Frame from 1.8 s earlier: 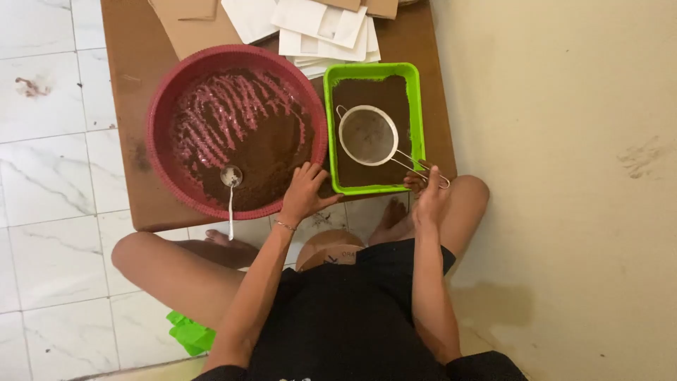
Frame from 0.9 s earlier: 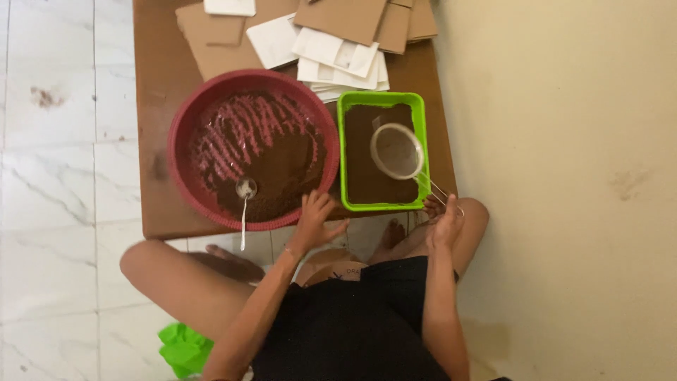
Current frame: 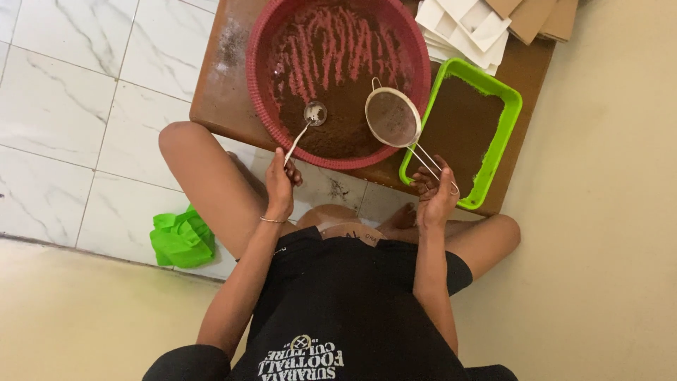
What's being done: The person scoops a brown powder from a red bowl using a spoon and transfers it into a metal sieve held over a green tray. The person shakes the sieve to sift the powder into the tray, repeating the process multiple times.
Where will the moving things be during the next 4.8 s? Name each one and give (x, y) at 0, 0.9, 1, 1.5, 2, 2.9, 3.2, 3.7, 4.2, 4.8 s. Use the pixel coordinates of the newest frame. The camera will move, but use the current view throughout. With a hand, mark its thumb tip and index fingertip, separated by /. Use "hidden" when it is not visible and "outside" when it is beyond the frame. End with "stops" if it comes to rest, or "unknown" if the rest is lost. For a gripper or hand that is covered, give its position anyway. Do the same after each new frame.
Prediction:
metal mesh sieve: (394, 117) (402, 117) (396, 118) (389, 116) (389, 111) (368, 112) (370, 110) (397, 103) (387, 112) (420, 117)
metal spoon: (305, 129) (300, 140) (299, 139) (307, 116) (319, 98) (339, 106) (325, 98) (303, 128) (316, 134) (316, 134)
left hand: (276, 149)/(290, 168) (269, 111)/(262, 118) (270, 109)/(258, 115) (281, 95)/(278, 109) (286, 94)/(284, 120) (329, 116)/(318, 122) (290, 113)/(296, 136) (288, 155)/(286, 164) (308, 178)/(303, 169) (388, 172)/(386, 169)
right hand: (449, 171)/(439, 157) (451, 173)/(443, 159) (448, 172)/(439, 159) (443, 170)/(434, 157) (435, 168)/(428, 153) (420, 162)/(410, 147) (423, 161)/(414, 148) (444, 164)/(437, 148) (441, 171)/(431, 155) (469, 184)/(458, 166)

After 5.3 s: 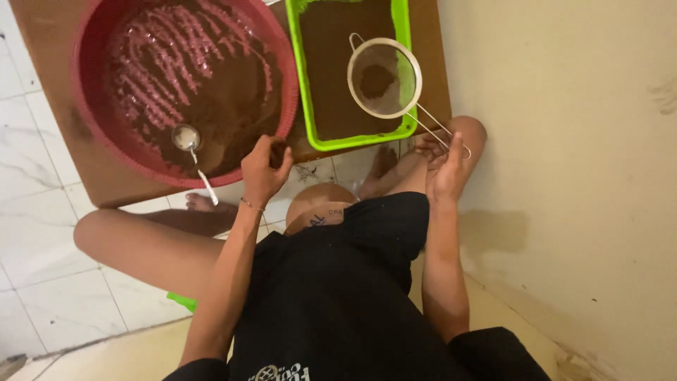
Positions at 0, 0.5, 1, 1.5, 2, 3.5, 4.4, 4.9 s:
metal mesh sieve: (385, 78) (394, 85) (387, 97) (395, 94) (387, 107) (337, 119) (339, 123) (371, 104)
right hand: (461, 135)/(442, 126) (464, 140)/(445, 137) (462, 146)/(443, 142) (459, 152)/(444, 141) (458, 157)/(444, 149) (413, 157)/(398, 149) (415, 157)/(399, 156) (440, 151)/(423, 151)

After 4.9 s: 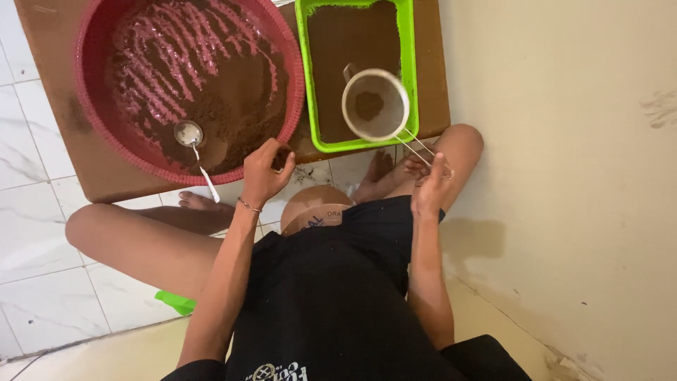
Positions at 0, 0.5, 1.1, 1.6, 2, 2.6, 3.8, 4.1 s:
metal mesh sieve: (376, 105) (397, 90) (395, 62) (382, 46) (383, 34) (365, 12) (343, 65) (306, 85)
left hand: (293, 152)/(290, 152) (292, 153)/(289, 153) (291, 153)/(288, 151) (289, 152)/(288, 151) (290, 153)/(288, 151) (290, 153)/(287, 153) (293, 166)/(289, 157) (237, 192)/(235, 187)
right hand: (443, 154)/(425, 154) (457, 146)/(439, 146) (458, 119)/(440, 123) (452, 100)/(439, 103) (447, 92)/(430, 93) (433, 66)/(418, 63) (416, 114)/(404, 103) (386, 124)/(372, 111)

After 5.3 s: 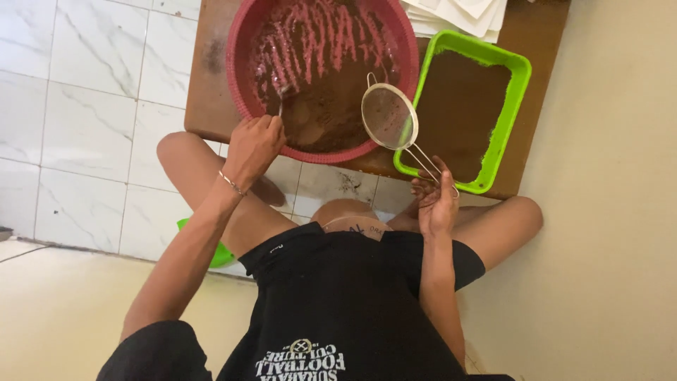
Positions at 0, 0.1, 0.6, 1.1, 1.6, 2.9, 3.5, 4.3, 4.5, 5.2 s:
metal mesh sieve: (390, 117) (389, 116) (390, 116) (389, 115) (387, 115) (373, 110) (393, 102) (413, 113) (413, 114) (501, 139)
metal spoon: (281, 106) (282, 105) (289, 108) (298, 132) (321, 116) (292, 111) (319, 145) stops
left hand: (281, 127)/(275, 134) (281, 125)/(274, 132) (280, 111)/(273, 129) (277, 120)/(274, 139) (296, 110)/(302, 132) (262, 125)/(275, 146) (329, 201)/(322, 205) (392, 162)/(387, 149) (383, 161)/(382, 147) (387, 163)/(382, 161)
right hand: (449, 175)/(439, 158) (447, 174)/(436, 158) (449, 172)/(437, 157) (447, 172)/(435, 157) (441, 173)/(431, 157) (427, 165)/(419, 149) (445, 165)/(437, 146) (463, 179)/(454, 161) (463, 181)/(454, 162) (555, 213)/(538, 194)

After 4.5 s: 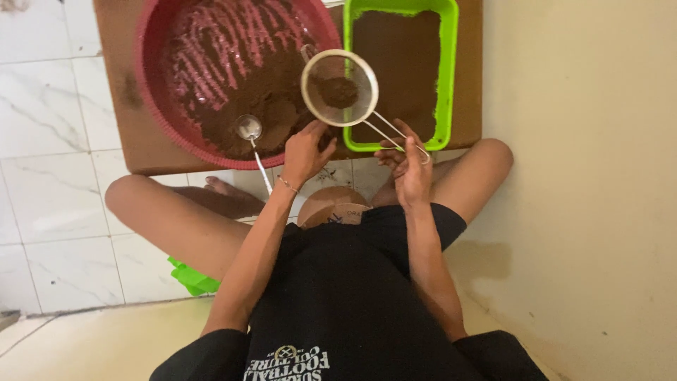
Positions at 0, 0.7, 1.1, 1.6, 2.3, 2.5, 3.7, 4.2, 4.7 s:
metal mesh sieve: (340, 88) (439, 83) (427, 92) (416, 77) (415, 58) (418, 51) (429, 20) (407, 20) (396, 14)
left hand: (334, 143)/(329, 129) (333, 145)/(328, 145) (335, 147)/(328, 148) stops
right hand: (410, 139)/(399, 122) (515, 142)/(495, 127) (496, 147)/(477, 140) (488, 133)/(471, 131) (477, 116)/(465, 107) (483, 110)/(469, 102) (488, 83)/(473, 74) (480, 72)/(462, 68) (465, 68)/(448, 56)

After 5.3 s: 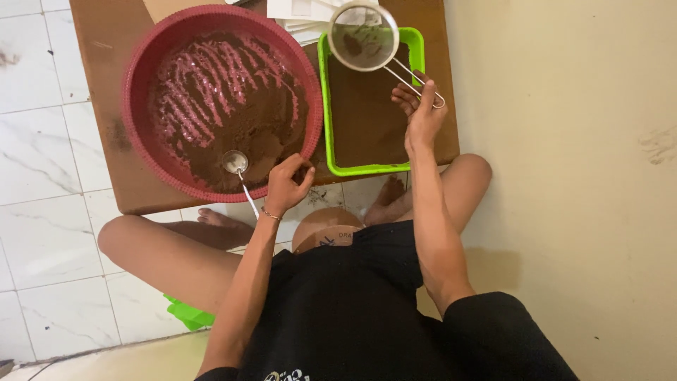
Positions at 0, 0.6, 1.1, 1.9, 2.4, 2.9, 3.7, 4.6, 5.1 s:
metal mesh sieve: (364, 37) (362, 34) (363, 30) (369, 31) (370, 30) (365, 36) (393, 66) (383, 102) (239, 152)
left hand: (313, 168)/(311, 171) (313, 168)/(310, 171) (315, 170)/(314, 172) (315, 171)/(316, 173) (317, 172)/(314, 174) (316, 171)/(316, 173) (316, 172)/(316, 175) (338, 218)/(339, 214) (286, 191)/(296, 174)
right hand: (434, 83)/(417, 73) (431, 83)/(415, 72) (429, 83)/(414, 71) (425, 89)/(413, 77) (423, 90)/(413, 76) (427, 91)/(416, 78) (449, 123)/(437, 117) (445, 161)/(435, 144) (305, 200)/(298, 181)

